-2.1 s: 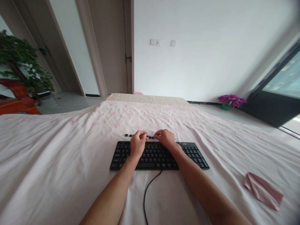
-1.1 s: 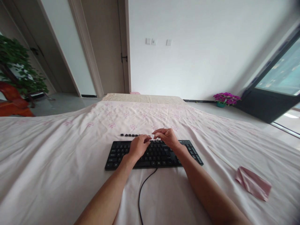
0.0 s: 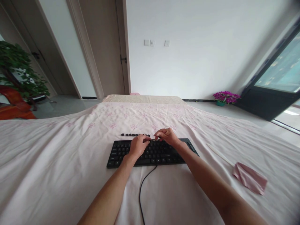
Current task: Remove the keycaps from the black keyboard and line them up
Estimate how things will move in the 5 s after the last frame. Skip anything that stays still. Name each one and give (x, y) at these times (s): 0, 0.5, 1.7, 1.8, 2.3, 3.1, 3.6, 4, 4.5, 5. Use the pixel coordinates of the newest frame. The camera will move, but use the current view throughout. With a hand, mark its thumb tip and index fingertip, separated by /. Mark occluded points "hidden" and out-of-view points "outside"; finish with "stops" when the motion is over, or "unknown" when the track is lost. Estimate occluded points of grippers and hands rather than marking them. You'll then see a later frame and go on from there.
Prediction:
wire keycap puller: (158, 137) (154, 138) (156, 127) (157, 128) (157, 128) hidden hidden hidden hidden (163, 131)
left hand: (149, 141)/(151, 139) (148, 142)/(150, 140) (156, 139)/(154, 138) (156, 140)/(154, 138) (155, 139)/(156, 138) (151, 137)/(149, 126) (145, 132)/(140, 124) (145, 132)/(141, 124) (145, 132)/(142, 125) (152, 136)/(154, 133)
right hand: (155, 133)/(154, 137) (152, 136)/(152, 140) (154, 132)/(154, 136) (154, 134)/(154, 137) (155, 132)/(154, 135) (153, 134)/(153, 135) (156, 133)/(156, 133) (155, 134)/(155, 134) (158, 125)/(156, 129) (161, 133)/(160, 132)

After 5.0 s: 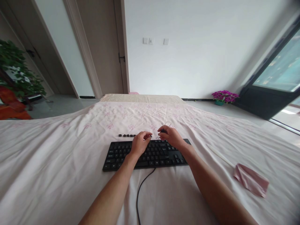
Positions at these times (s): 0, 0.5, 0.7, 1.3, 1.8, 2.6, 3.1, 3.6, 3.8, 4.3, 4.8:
left hand: (150, 138)/(152, 134) (150, 139)/(153, 136) (150, 138)/(153, 136) (155, 142)/(157, 140) (159, 140)/(158, 142) (156, 141)/(157, 140) (154, 142)/(155, 134) (154, 141)/(152, 129) (150, 135)/(146, 126) (145, 133)/(142, 126) (147, 133)/(145, 128)
right hand: (159, 134)/(158, 133) (157, 135)/(157, 136) (156, 136)/(155, 137) (155, 136)/(155, 137) (157, 138)/(156, 139) (158, 136)/(156, 138) (161, 133)/(157, 134) (155, 138)/(155, 138) (157, 134)/(157, 135) (155, 135)/(156, 134) (161, 125)/(159, 130)

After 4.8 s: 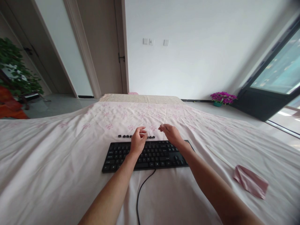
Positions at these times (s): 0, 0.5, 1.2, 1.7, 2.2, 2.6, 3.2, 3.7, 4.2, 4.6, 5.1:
left hand: (147, 134)/(145, 128) (152, 138)/(153, 136) (151, 139)/(153, 137) (151, 139)/(154, 138) (158, 143)/(160, 140) (163, 141)/(162, 142) (159, 141)/(161, 138) (157, 140)/(157, 130) (157, 140)/(155, 128) (152, 133)/(146, 125) (152, 133)/(147, 124)
right hand: (162, 126)/(159, 131) (165, 135)/(165, 134) (160, 138)/(158, 139) (161, 138)/(159, 139) (160, 137)/(160, 139) (162, 136)/(160, 139) (162, 137)/(158, 137) (161, 134)/(160, 135) (160, 136)/(159, 136) (160, 135)/(159, 135) (159, 133)/(159, 134)

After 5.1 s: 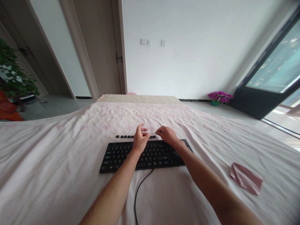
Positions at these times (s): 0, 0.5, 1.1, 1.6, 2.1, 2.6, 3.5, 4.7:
wire keycap puller: hidden (170, 128) (168, 133) (165, 132) (166, 134) (164, 133) (165, 135) hidden
left hand: (150, 133)/(144, 124) (154, 137)/(155, 133) (156, 140)/(158, 136) (156, 142)/(160, 140) (156, 142)/(160, 140) (157, 142)/(161, 140) (160, 142)/(162, 140) (152, 133)/(150, 126)
right hand: (157, 132)/(157, 133) (168, 129)/(162, 129) (162, 135)/(160, 136) (161, 135)/(160, 137) (162, 136)/(160, 138) (160, 135)/(159, 139) (163, 134)/(162, 138) (160, 135)/(160, 135)

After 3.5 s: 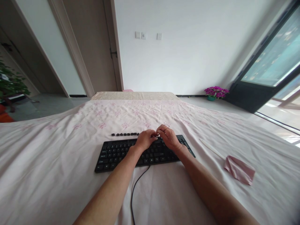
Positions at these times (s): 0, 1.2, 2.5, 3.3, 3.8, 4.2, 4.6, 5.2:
wire keycap puller: (161, 131) hidden (173, 127) (169, 129) (169, 131) hidden hidden hidden
left hand: (156, 139)/(158, 136) (148, 129)/(146, 123) (153, 133)/(154, 130) (159, 138)/(162, 136) (159, 138)/(161, 137) (142, 136)/(146, 131) (119, 143)/(120, 136) (120, 144)/(120, 141)
right hand: (159, 131)/(157, 134) (157, 132)/(157, 131) (168, 126)/(164, 125) (164, 132)/(162, 135) (163, 132)/(161, 134) (181, 124)/(177, 124) (178, 132)/(177, 134) (178, 133)/(177, 136)

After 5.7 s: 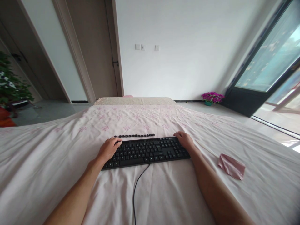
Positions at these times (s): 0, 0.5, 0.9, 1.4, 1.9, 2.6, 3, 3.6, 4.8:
wire keycap puller: hidden hidden hidden hidden hidden hidden hidden (142, 117) (106, 134)
left hand: (121, 141)/(122, 142) (122, 143)/(123, 142) (121, 142)/(123, 141) (118, 141)/(123, 140) (120, 143)/(122, 140) (113, 140)/(117, 136) (103, 137)/(107, 135) (103, 143)/(107, 141) (103, 145)/(108, 142)
right hand: (176, 133)/(175, 136) (176, 134)/(175, 136) (176, 133)/(175, 137) (176, 133)/(175, 136) (176, 134)/(175, 136) (176, 133)/(176, 136) (176, 133)/(176, 135) (140, 119)/(138, 121) (102, 140)/(102, 142)

